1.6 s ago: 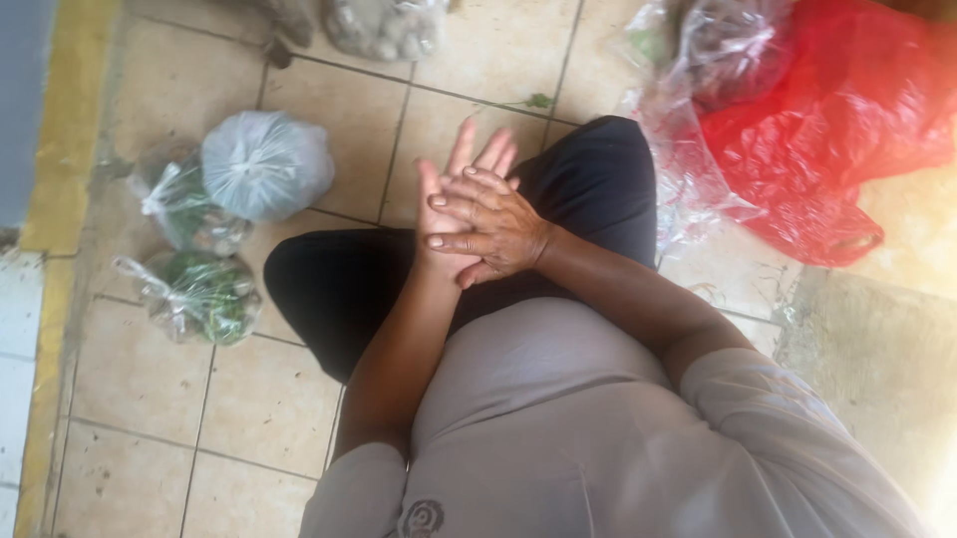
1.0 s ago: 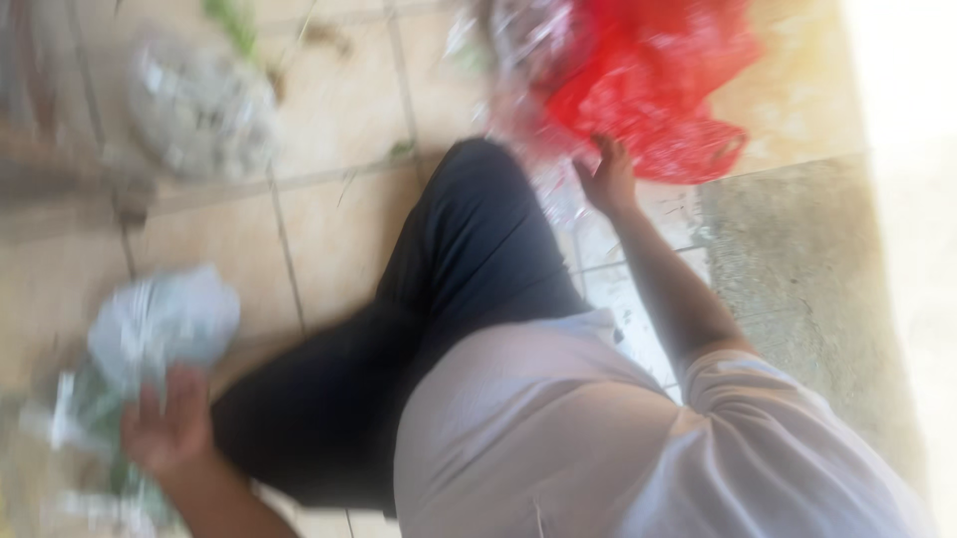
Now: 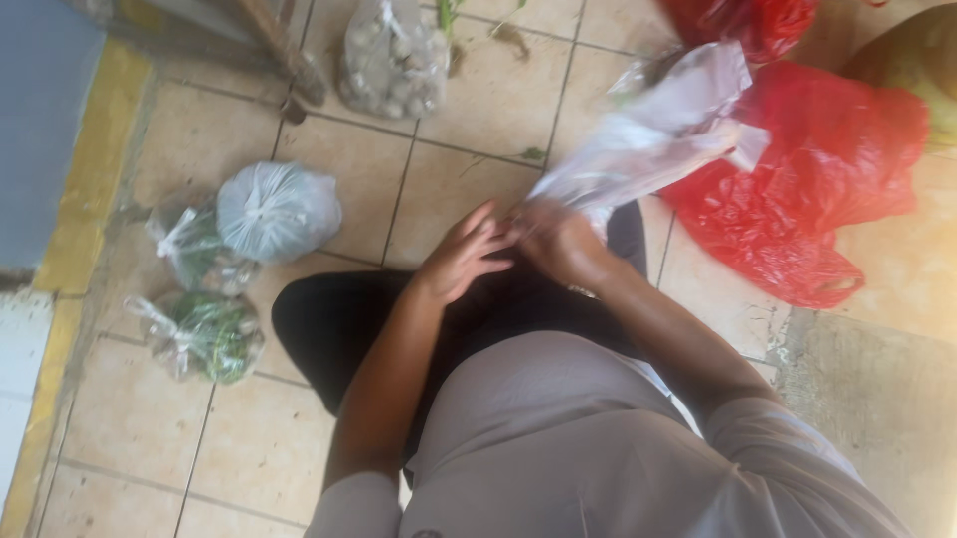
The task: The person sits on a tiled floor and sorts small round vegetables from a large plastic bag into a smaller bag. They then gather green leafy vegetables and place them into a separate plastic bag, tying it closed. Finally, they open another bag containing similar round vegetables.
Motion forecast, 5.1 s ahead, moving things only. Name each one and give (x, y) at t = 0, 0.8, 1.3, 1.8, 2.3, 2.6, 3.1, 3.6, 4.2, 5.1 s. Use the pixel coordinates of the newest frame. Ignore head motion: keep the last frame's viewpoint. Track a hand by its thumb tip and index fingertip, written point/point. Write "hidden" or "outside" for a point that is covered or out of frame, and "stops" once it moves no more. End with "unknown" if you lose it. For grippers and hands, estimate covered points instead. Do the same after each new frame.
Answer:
small clear plastic bag: (650, 134) (512, 235) (477, 234) (466, 300) (452, 218) (463, 223) (493, 198) (469, 218) (455, 242) (358, 186)
left hand: (479, 225)/(492, 204) (491, 224)/(495, 215) (420, 197)/(435, 181) (447, 242)/(445, 192) (499, 244)/(486, 211) (461, 225)/(474, 215) (414, 234)/(413, 223) (484, 247)/(475, 224) (499, 291)/(508, 274) (427, 158)/(436, 149)
right hand: (527, 233)/(525, 219) (513, 250)/(546, 184) (561, 183)/(579, 152) (496, 273)/(477, 253) (499, 217)/(496, 205) (473, 249)/(473, 227) (570, 153)/(574, 152) (521, 189)/(521, 186) (485, 202)/(481, 171) (397, 26)/outside

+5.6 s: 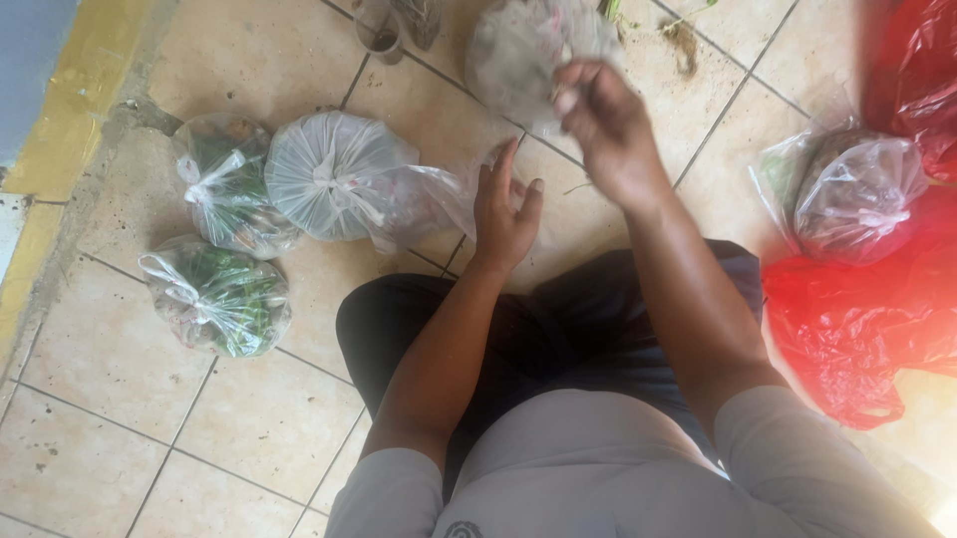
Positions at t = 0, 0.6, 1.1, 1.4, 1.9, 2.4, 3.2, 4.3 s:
small clear plastic bag: (441, 202) (488, 203) (530, 272) (557, 255) (570, 267) (558, 275) (568, 277) (575, 260)
large plastic bag of small round vegetables: (535, 63) (564, 119) (597, 144) (600, 138) (588, 140) (586, 142) (590, 142) (597, 138)
left hand: (539, 182)/(517, 137) (463, 138)/(473, 133) (513, 198)/(537, 186) (518, 204)/(539, 197) (536, 201)/(555, 164) (531, 205)/(561, 184) (534, 205)/(562, 177) (541, 205)/(558, 163)
right hand: (561, 103)/(560, 88) (752, 67)/(740, 57) (588, 264)/(586, 259) (575, 281)/(565, 251) (582, 178)/(571, 158) (585, 178)/(585, 162) (570, 181)/(580, 163) (570, 176)/(571, 139)

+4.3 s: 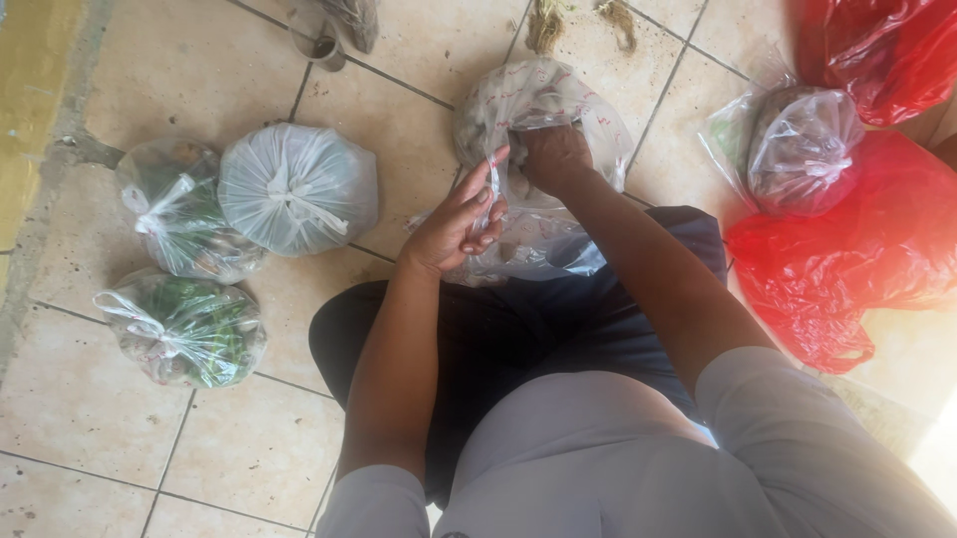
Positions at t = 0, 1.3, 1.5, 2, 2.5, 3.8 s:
small clear plastic bag: (531, 244) (525, 249) (511, 253) (506, 257) (523, 257) (509, 261)
left hand: (491, 192)/(505, 151) (498, 197)/(509, 157) (498, 202)/(510, 161) (491, 193)/(506, 152) (483, 188)/(497, 149) (464, 181)/(495, 145)
right hand: (520, 165)/(517, 129) (523, 189)/(528, 171) (509, 202)/(519, 173) (529, 253)/(525, 242) (522, 174)/(523, 167) (522, 256)/(518, 243)

